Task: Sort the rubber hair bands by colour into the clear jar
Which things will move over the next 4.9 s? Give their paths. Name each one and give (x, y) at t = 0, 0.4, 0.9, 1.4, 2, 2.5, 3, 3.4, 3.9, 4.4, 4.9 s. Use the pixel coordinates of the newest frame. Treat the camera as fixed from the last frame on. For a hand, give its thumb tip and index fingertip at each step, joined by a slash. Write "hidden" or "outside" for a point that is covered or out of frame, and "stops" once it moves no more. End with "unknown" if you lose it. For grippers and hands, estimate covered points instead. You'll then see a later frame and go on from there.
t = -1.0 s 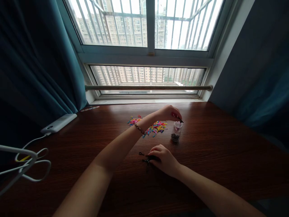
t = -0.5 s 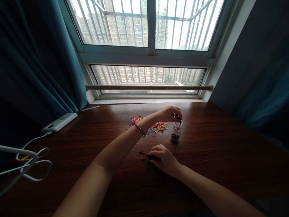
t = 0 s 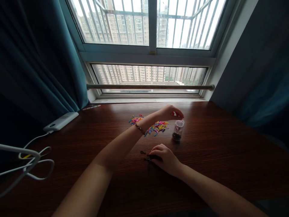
left hand: (182, 119)/(184, 119) (166, 125)/(166, 125) (150, 146)/(153, 145) (143, 150)/(142, 148) (146, 146)/(145, 148) (151, 146)/(150, 146) (151, 148)/(153, 149) (152, 151)/(153, 151) (152, 149)/(152, 149) (151, 150)/(154, 147) (151, 149)/(151, 147)
right hand: (153, 160)/(149, 156) (154, 158)/(151, 158) (156, 149)/(155, 148) (158, 147)/(155, 145) (152, 157)/(152, 148) (154, 150)/(152, 148) (154, 150)/(151, 151) (154, 151)/(153, 149) (157, 145)/(156, 144) (154, 149)/(151, 149) (153, 151)/(151, 149)

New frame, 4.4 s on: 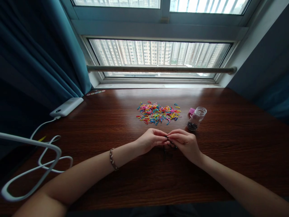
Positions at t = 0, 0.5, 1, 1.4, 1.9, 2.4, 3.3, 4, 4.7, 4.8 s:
bunch of black hair bands: (168, 139) (168, 139) (171, 139) (197, 115) (202, 111) hidden hidden hidden hidden hidden
bunch of black hair bands: hidden hidden hidden (174, 146) (174, 146) (174, 146) (167, 145) stops
left hand: (168, 140)/(170, 137) (168, 139)/(167, 137) (169, 141)/(171, 137) (166, 134)/(166, 133) (166, 133)/(165, 134) (164, 130)/(164, 132) (165, 142)/(167, 143) (161, 147)/(161, 144) (161, 152)/(161, 152) (161, 150)/(161, 150)
right hand: (172, 139)/(168, 139) (171, 142)/(168, 139) (174, 141)/(174, 140) (200, 117)/(200, 114) (202, 110)/(202, 109) (203, 108)/(202, 107) (175, 148)/(172, 148) (168, 156)/(167, 150) (171, 145)/(168, 145) (172, 143)/(168, 140)

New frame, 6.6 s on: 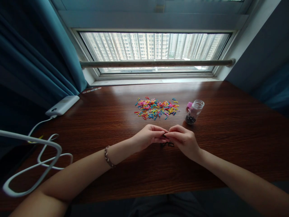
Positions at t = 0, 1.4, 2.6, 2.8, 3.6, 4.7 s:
bunch of black hair bands: (165, 134) (164, 130) (167, 138) (178, 126) (196, 103) hidden
right hand: (170, 137)/(165, 137) (166, 138)/(165, 139) (170, 139)/(169, 140) (179, 129)/(178, 128) (199, 104)/(198, 103) (176, 133)/(174, 132)

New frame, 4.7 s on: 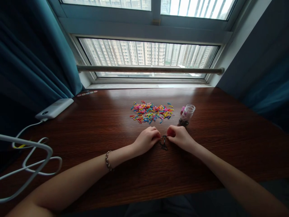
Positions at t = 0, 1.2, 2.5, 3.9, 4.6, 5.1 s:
bunch of black hair bands: (163, 143) (164, 146) (161, 136) (193, 99) hidden hidden
left hand: (159, 137)/(159, 139) (162, 144)/(161, 145) (161, 137)/(160, 137) (158, 133)/(158, 134) stops
right hand: (170, 137)/(168, 136) (167, 150)/(167, 147) (166, 141)/(162, 142) (195, 101)/(194, 100) (188, 110)/(187, 104) (193, 111)/(192, 106)

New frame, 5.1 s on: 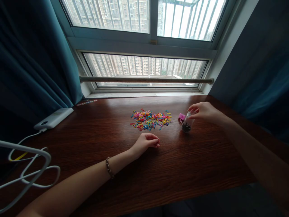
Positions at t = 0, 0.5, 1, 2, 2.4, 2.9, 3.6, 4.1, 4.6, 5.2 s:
blue hair band: hidden hidden hidden (150, 129) (150, 129) (142, 163) stops
blue hair band: hidden hidden hidden hidden hidden (160, 126) (161, 128) (155, 140) (148, 151) (148, 151)
left hand: (159, 141)/(160, 141) (143, 121)/(143, 120) (131, 117)/(132, 117) (131, 120)/(132, 117) (131, 120)/(133, 118) (135, 118)/(136, 118) (139, 123)/(138, 123) (137, 127)/(137, 126) (136, 122)/(136, 121) (136, 122)/(135, 120)
right hand: (189, 117)/(188, 112) (192, 120)/(190, 113) (162, 127)/(159, 127) (155, 141)/(150, 131) (154, 141)/(149, 130) (154, 153)/(153, 153) (162, 129)/(162, 130) (158, 139)/(155, 139) (159, 134)/(155, 135) (159, 132)/(157, 134)

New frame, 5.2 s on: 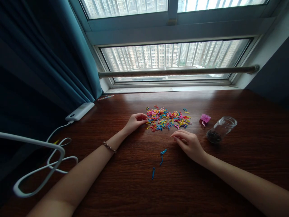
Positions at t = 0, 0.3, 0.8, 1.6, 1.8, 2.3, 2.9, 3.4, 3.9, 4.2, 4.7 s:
blue hair band: hidden hidden hidden (169, 127) (169, 127) (169, 127) (172, 130) (161, 154) stops
right hand: (176, 138)/(172, 139) (175, 138)/(172, 140) (175, 138)/(172, 140) (175, 139)/(172, 141) (175, 139)/(172, 141) (169, 144)/(168, 130) (179, 133)/(173, 133) (176, 140)/(170, 142) (185, 125)/(179, 125) (182, 135)/(182, 126) (182, 135)/(182, 129)

